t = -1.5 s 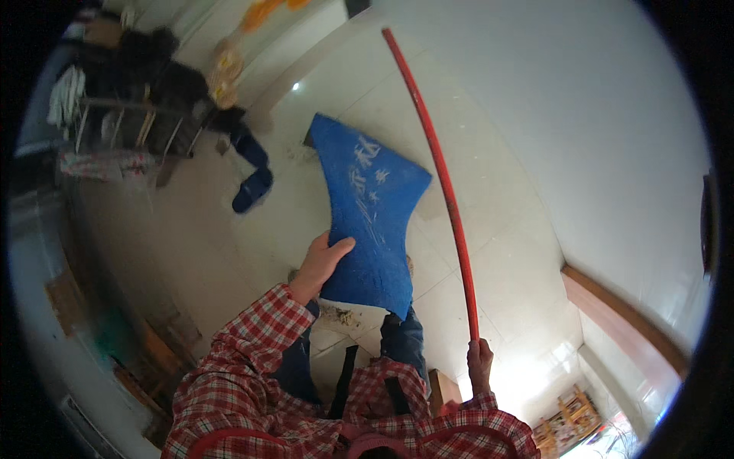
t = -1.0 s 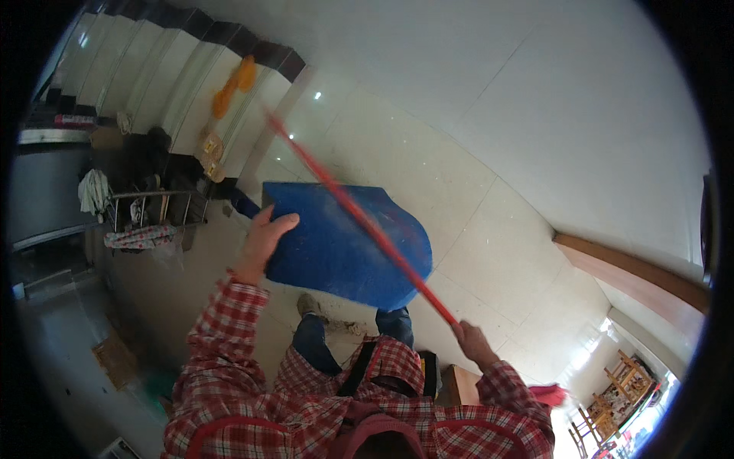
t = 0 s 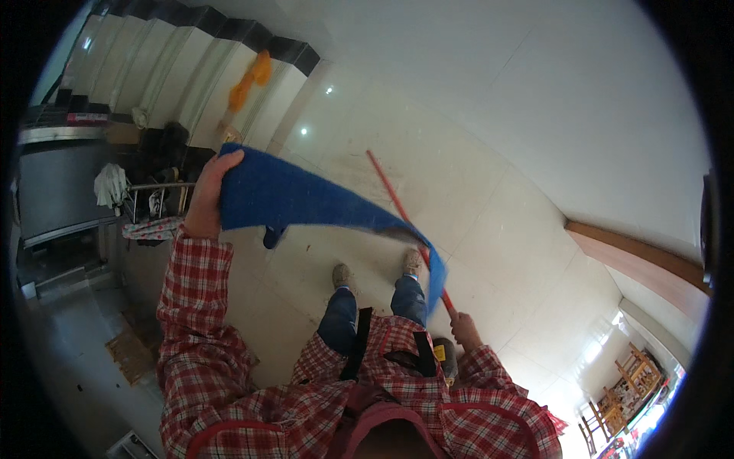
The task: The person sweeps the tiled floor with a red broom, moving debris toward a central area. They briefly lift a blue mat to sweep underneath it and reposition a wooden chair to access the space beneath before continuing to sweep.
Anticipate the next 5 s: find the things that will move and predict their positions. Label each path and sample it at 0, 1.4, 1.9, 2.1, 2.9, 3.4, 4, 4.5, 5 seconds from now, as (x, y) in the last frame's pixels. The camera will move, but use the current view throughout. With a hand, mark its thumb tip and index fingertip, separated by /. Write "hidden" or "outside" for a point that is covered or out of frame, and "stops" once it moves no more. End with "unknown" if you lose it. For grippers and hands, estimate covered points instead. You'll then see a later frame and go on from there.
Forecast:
red broom: (440, 291) (468, 241) (432, 208) (331, 204) (247, 220) (257, 198) (285, 187) (233, 222) (229, 248)
blue floor mat: (327, 204) (301, 263) (246, 305) (243, 314) (233, 331) (225, 311) (219, 307) (211, 311) (193, 313)
dark blue slipper: (274, 235) (274, 235) (274, 235) (274, 235) (274, 235) (274, 235) (274, 235) (253, 218) (224, 226)
dark blue slipper: (261, 197) (261, 197) (261, 197) (261, 197) (261, 197) (261, 197) (261, 197) (253, 201) (234, 216)
left hand: (239, 151)/(251, 157) (228, 286)/(236, 290) (209, 331)/(220, 329) (217, 342)/(226, 342) (230, 359)/(228, 359) (211, 344)/(213, 344) (203, 344)/(207, 342) (191, 347)/(196, 346) (169, 343)/(178, 347)
right hand: (451, 306)/(452, 320) (476, 280)/(488, 288) (420, 198)/(424, 201) (331, 180)/(338, 186) (267, 233)/(262, 230) (296, 252)/(297, 214) (322, 229)/(332, 218) (255, 250)/(266, 253) (249, 287)/(260, 276)

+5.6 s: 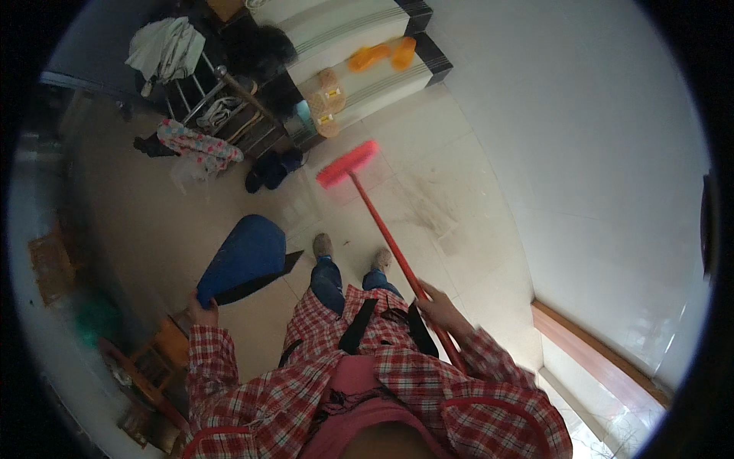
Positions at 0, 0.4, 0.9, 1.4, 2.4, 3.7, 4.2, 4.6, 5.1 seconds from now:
red broom: (392, 244) (422, 256) (466, 262) (432, 179) (496, 171) (489, 186) (506, 289) (457, 200) (482, 321)
blue floor mat: (245, 258) (267, 249) (291, 220) (299, 210) (324, 189) (356, 167) (362, 164) (360, 171) (367, 182)
left hand: (193, 287)/(195, 290) (207, 276)/(211, 277) (240, 234)/(240, 235) (259, 200)/(259, 205) (292, 182)/(289, 191) (327, 143)/(326, 149) (338, 135)/(338, 140) (335, 142)/(336, 147) (380, 160)/(377, 161)
right hand: (416, 300)/(417, 280) (436, 307)/(437, 291) (478, 329)/(479, 311) (453, 225)/(448, 213) (526, 215)/(520, 203) (499, 239)/(500, 228) (510, 349)/(514, 337) (470, 264)/(472, 249) (490, 379)/(494, 369)

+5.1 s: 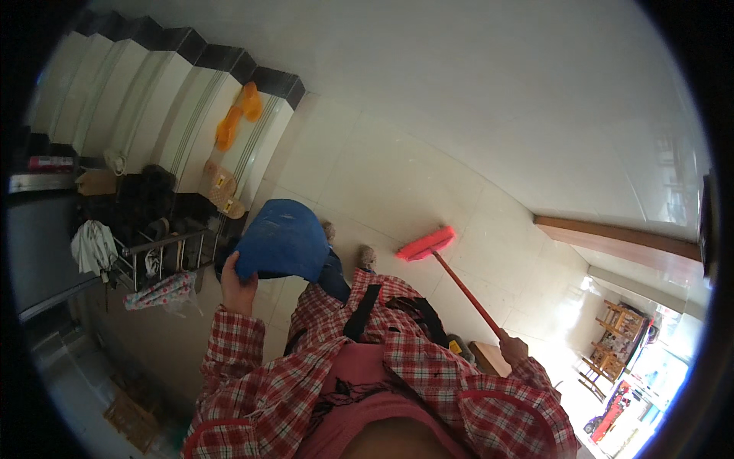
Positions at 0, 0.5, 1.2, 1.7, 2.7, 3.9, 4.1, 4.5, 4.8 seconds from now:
red broom: (464, 289) (422, 281) (394, 285) (367, 298) (393, 247) (508, 230) (519, 232) (563, 287) (584, 305)
blue floor mat: (282, 240) (323, 203) (317, 180) (320, 166) stops
left hand: (234, 252)/(237, 251) (289, 177)/(291, 174) (233, 229)/(227, 213) (231, 274)/(232, 272) (263, 227)/(264, 226) (474, 242)/(470, 231) (481, 237)/(477, 228) (525, 305)/(524, 297) (575, 317)/(570, 308)
right hand: (502, 341)/(503, 328) (468, 344)/(465, 335) (420, 369)/(415, 365) (388, 358)/(392, 354) (405, 334)/(414, 320) (598, 339)/(604, 337) (593, 321)/(587, 319) (626, 388)/(612, 389) (590, 350)/(603, 358)

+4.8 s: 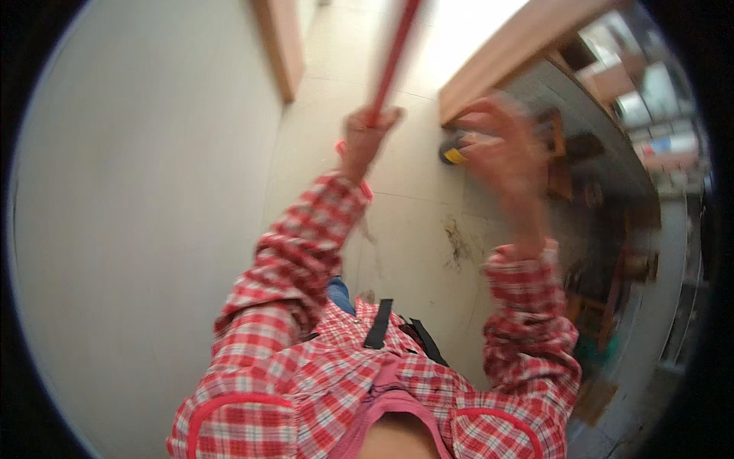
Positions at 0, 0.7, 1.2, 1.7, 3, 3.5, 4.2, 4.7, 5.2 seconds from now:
red broom: (377, 106) (468, 341) (486, 294) (434, 312) (550, 288) (572, 290) (554, 219) (531, 209) (563, 220)
left hand: (397, 117)/(387, 131) (482, 350)/(476, 347) (533, 334)/(521, 332) (456, 324)/(438, 306) (614, 308)/(604, 302) (596, 302)/(594, 294) (627, 234)/(614, 228) (548, 230)/(549, 223) (626, 240)/(611, 235)
right hand: (458, 161)/(471, 106) (450, 337)/(455, 337) (430, 269)/(434, 276) (387, 297)/(392, 298) (505, 269)/(507, 271) (543, 281)/(547, 283) (504, 203)/(506, 209) (496, 207)/(501, 207) (521, 211)/(522, 215)

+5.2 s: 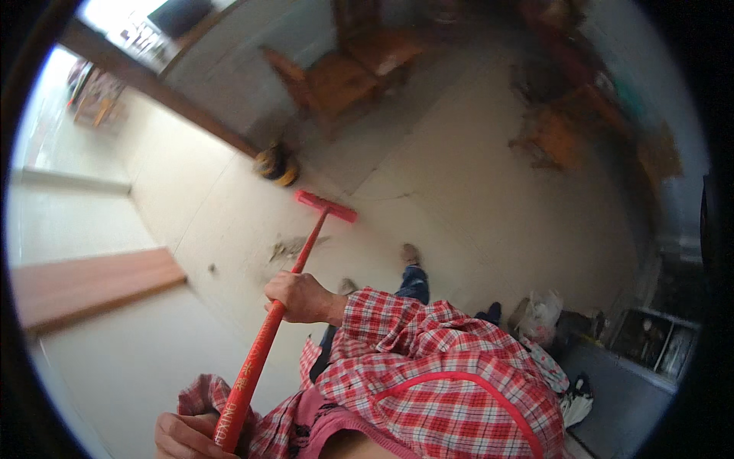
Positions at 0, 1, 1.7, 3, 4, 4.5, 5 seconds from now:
red broom: (288, 285) (502, 175) (348, 267) (164, 305) (195, 237) (138, 236) (156, 207)
left hand: (215, 448)/(213, 436) (519, 211)/(507, 210) (278, 343)/(265, 350) (115, 406)/(123, 412) (95, 301)/(106, 315) (69, 361)/(86, 365) (90, 295)/(100, 297)
right hand: (272, 302)/(280, 298) (470, 194)/(474, 187) (367, 270)/(369, 262) (201, 312)/(202, 302) (242, 257)/(245, 251) (174, 254)/(174, 246) (190, 209)/(193, 203)

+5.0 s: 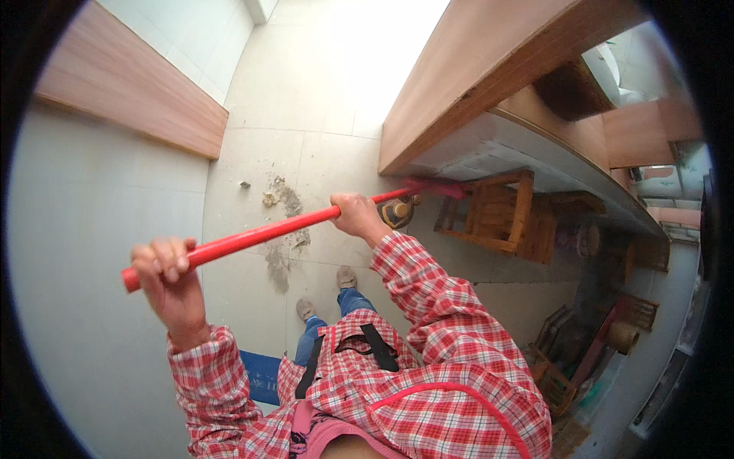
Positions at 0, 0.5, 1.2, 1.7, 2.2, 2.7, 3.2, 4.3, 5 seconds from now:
red broom: (323, 215) (296, 235) (321, 223) (325, 226) (266, 210) (273, 296) (266, 320) (298, 196) (192, 341)
left hand: (137, 266)/(156, 278) (80, 357)/(99, 366) (151, 269)/(162, 287) (143, 287)/(151, 305) (73, 361)/(74, 324) (280, 303)/(264, 295) (294, 303)/(290, 310) (340, 158)/(337, 173) (213, 322)/(216, 331)
right hand: (330, 212)/(338, 210) (293, 239)/(298, 235) (332, 221)/(337, 220) (334, 228)/(339, 226) (263, 205)/(270, 204) (229, 327)/(243, 325) (269, 311)/(280, 307) (393, 91)/(423, 37) (166, 295)/(173, 291)

